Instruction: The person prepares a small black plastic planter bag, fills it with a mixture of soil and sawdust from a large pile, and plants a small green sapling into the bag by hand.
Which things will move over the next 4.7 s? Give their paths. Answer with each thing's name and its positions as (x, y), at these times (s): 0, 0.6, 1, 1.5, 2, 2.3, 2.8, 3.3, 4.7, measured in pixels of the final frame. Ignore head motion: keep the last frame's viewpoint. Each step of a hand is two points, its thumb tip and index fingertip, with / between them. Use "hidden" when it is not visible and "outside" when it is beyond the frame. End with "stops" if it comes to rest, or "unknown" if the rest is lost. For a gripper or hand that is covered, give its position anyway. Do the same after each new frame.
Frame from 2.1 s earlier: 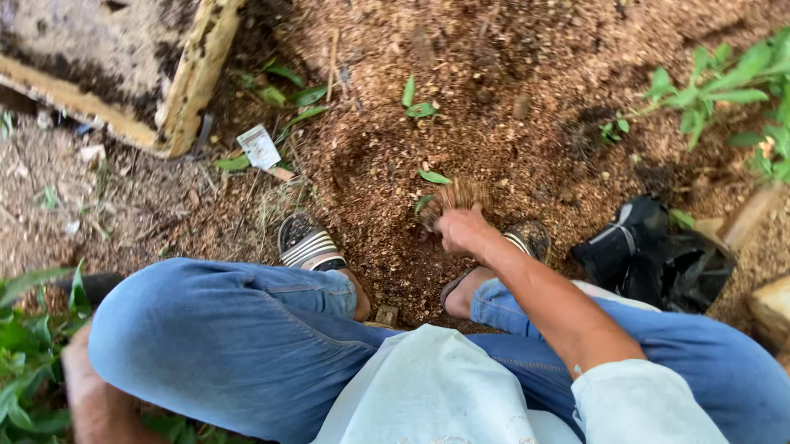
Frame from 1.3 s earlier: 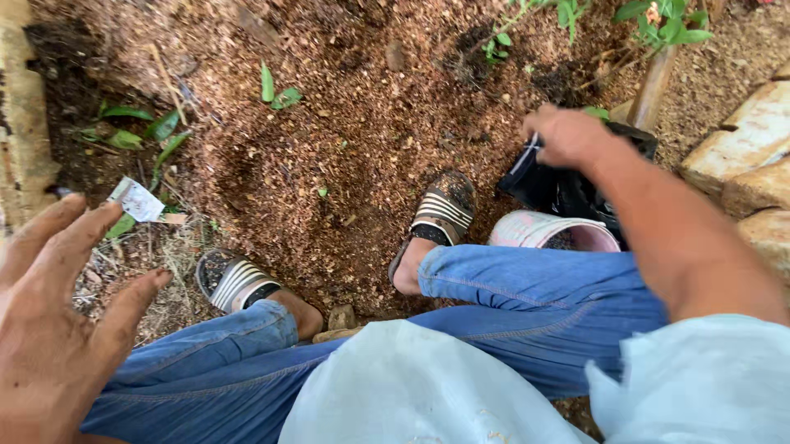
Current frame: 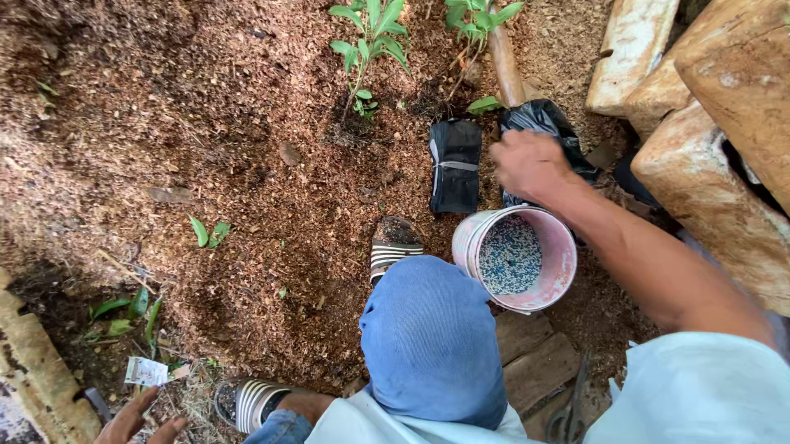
small black plastic planter bag: (456, 166) (452, 154) (441, 185) (158, 298) (126, 296) (60, 317) outside outside (186, 316)
left hand: (183, 413)/(152, 385) (187, 419)/(159, 393) (183, 400)/(152, 366) (154, 283)/(170, 263) (110, 298)/(113, 277) (57, 325)/(66, 307) outside (24, 436)/(25, 404) (213, 286)/(213, 273)
right hand: (502, 180)/(507, 166) (473, 169)/(466, 166) (439, 190)/(429, 189) (164, 257)/(161, 248) (196, 289)/(185, 270) (173, 279)/(174, 275) (80, 395)/(76, 381) (209, 376)/(198, 361) (199, 279)/(215, 264)

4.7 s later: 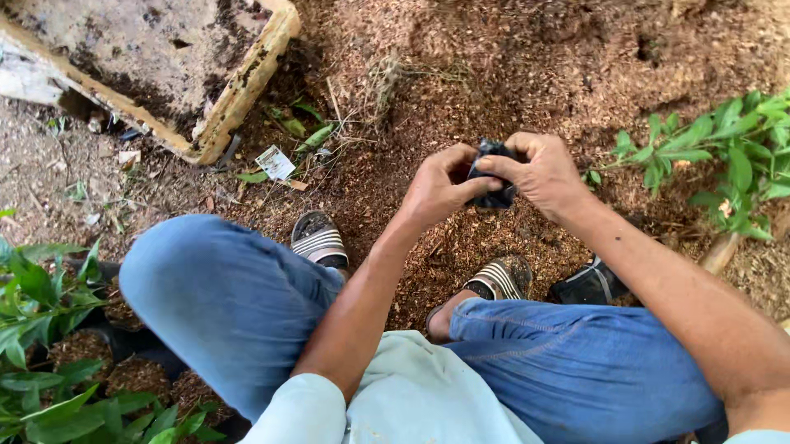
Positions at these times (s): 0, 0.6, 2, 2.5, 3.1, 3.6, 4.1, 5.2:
small black plastic planter bag: (494, 176) (490, 182) (431, 213) (426, 198) (407, 194) stops
clump of dry grass: (380, 86) (380, 86) (325, 140) (317, 151) (363, 126) (400, 85) (485, 102) (468, 71)
bunch of green leaves and twigs: (309, 138) (309, 138) (309, 138) (309, 138) (309, 138) (309, 138) (269, 151) (294, 164)
left hand: (487, 176)/(479, 169) (460, 175)/(460, 155) (410, 219)/(408, 214) (410, 208)/(401, 189) (372, 126)/(370, 124) (328, 129)/(332, 126) (274, 159)/(270, 155) (289, 188)/(286, 185)
right hand: (484, 165)/(495, 166) (508, 173)/(509, 154) (353, 146)/(346, 125) (350, 153)/(344, 139) (387, 152)/(387, 155) (416, 98)/(407, 90) (509, 120)/(507, 102) (478, 82)/(471, 73)

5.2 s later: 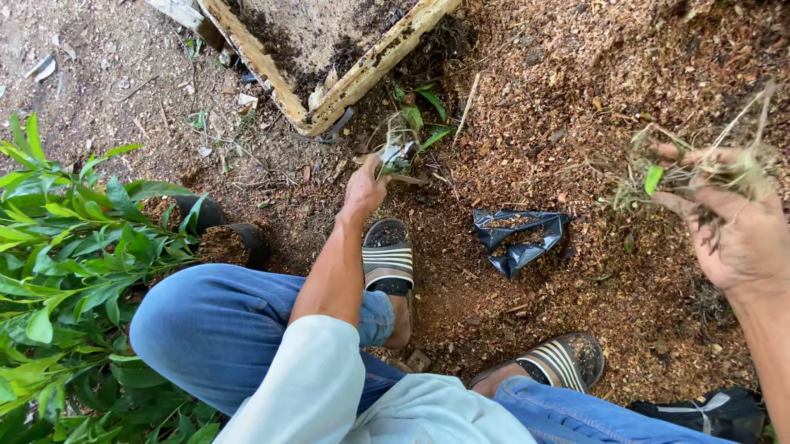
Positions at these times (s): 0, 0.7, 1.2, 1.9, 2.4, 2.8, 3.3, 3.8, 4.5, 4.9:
clump of dry grass: (697, 175) (692, 194) (658, 206) (647, 208) (639, 213) (631, 203) (634, 214) (632, 213) (645, 217) (641, 221)
bunch of green leaves and twigs: (400, 150) (390, 169) (410, 152) (445, 144) (473, 78) (484, 94) (434, 80) (435, 76) (428, 102) (427, 115)
small white paper packet: (395, 157) (401, 151) (412, 130) (428, 118) (406, 89) (406, 89) (406, 89) (417, 115) (432, 150) (423, 166)
left hand: (386, 176)/(385, 170) (383, 186)/(377, 174) (418, 167)/(401, 173) (438, 157)/(433, 145) (466, 84)/(461, 79) (463, 95)/(463, 93) (425, 89)/(411, 87) (424, 75)/(419, 66) (423, 88)/(424, 96) (433, 125)/(431, 132)
right hand: (700, 176)/(696, 161) (650, 202)/(652, 188) (624, 221)/(629, 209) (613, 220)/(616, 209) (610, 221)/(630, 214) (603, 215)/(613, 210) (606, 226)/(635, 214) (606, 225)/(623, 212) (615, 229)/(614, 223) (614, 235)/(617, 227)

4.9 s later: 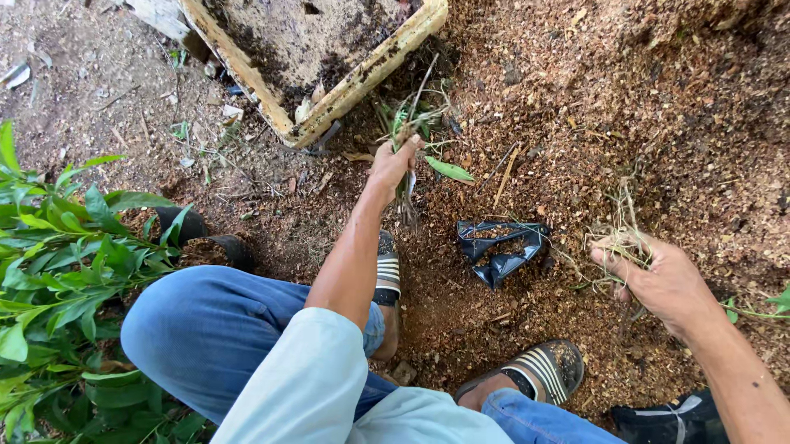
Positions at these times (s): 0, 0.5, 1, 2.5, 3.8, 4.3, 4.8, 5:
clump of dry grass: (620, 244) (616, 257) (611, 246) (591, 228) (649, 199) (606, 203) (557, 208) (559, 215)
bunch of green leaves and twigs: (416, 130) (454, 144) (513, 158) (400, 123) (459, 311) hidden hidden hidden
small white paper packet: (410, 183) (441, 188) (457, 195) (340, 155) (427, 253) (305, 175) (167, 86) (167, 86)
left hand: (421, 142)/(419, 148) (450, 159)/(439, 149) (511, 178)/(498, 170) (367, 130)/(376, 122) (471, 327)/(471, 310) outside (516, 270)/(535, 225) (524, 255)/(541, 220)
right hand: (595, 256)/(597, 248) (591, 263)/(593, 258) (588, 256)/(588, 254) (571, 239)/(576, 234) (609, 210)/(629, 207) (579, 209)/(592, 206) (549, 224)/(551, 213) (556, 217)/(531, 214)

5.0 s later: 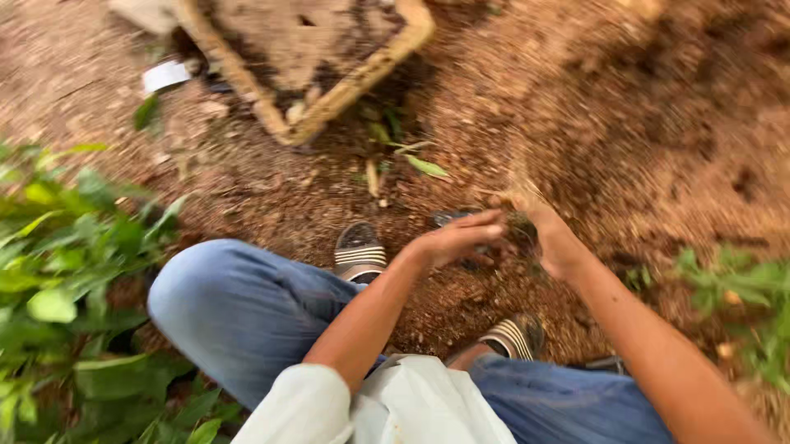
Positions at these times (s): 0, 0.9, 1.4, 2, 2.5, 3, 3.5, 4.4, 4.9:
small black plastic planter bag: (459, 228) (459, 228) (459, 228) (459, 228) (456, 245) (458, 256) (451, 264) (435, 258) (441, 249)
clump of dry grass: (523, 203) (510, 204) (484, 227) hidden hidden hidden hidden hidden hidden
left hand: (500, 233)/(505, 213) (508, 226)/(511, 230) (488, 238)/(489, 242) (179, 48)/(178, 50) (455, 266)/(437, 226) (429, 265)/(429, 255) (442, 262)/(439, 253) (422, 262)/(425, 248) (438, 243)/(432, 234)
right hand: (522, 204)/(501, 205) (512, 225)/(518, 196) (517, 245)/(512, 205) (535, 283)/(529, 259) (479, 246)/(489, 253) (471, 253)/(508, 223) (480, 256)/(486, 215) (487, 215)/(508, 163) (497, 237)/(477, 217)

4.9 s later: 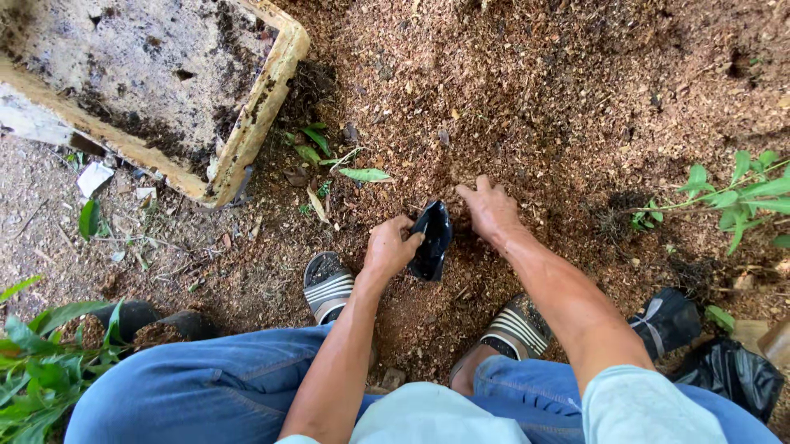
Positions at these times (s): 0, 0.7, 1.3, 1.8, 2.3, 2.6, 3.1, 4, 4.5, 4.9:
small black plastic planter bag: (430, 241) (423, 256) (422, 252) (415, 235) (425, 247) (428, 254) (441, 251) (440, 253) stops
small brown stick: hidden hidden hidden hidden hidden hidden (436, 233) (436, 216) (344, 222) (268, 227)
left hand: (420, 238)/(412, 230) (404, 223)/(402, 220) (402, 235)/(407, 230) (397, 223)/(395, 221) (404, 238)/(402, 236) (416, 248)/(414, 245) (417, 248)/(415, 220) (421, 222)/(421, 219) (366, 197)/(368, 194) (420, 244)/(412, 225)
right hand: (487, 205)/(459, 191) (410, 257)/(423, 213) (424, 238)/(424, 234) (423, 243)/(422, 218) (452, 247)/(431, 237) (439, 256)/(430, 237) (449, 236)/(450, 229) (457, 219)/(457, 227) (472, 222)/(458, 187) (490, 241)/(474, 218)

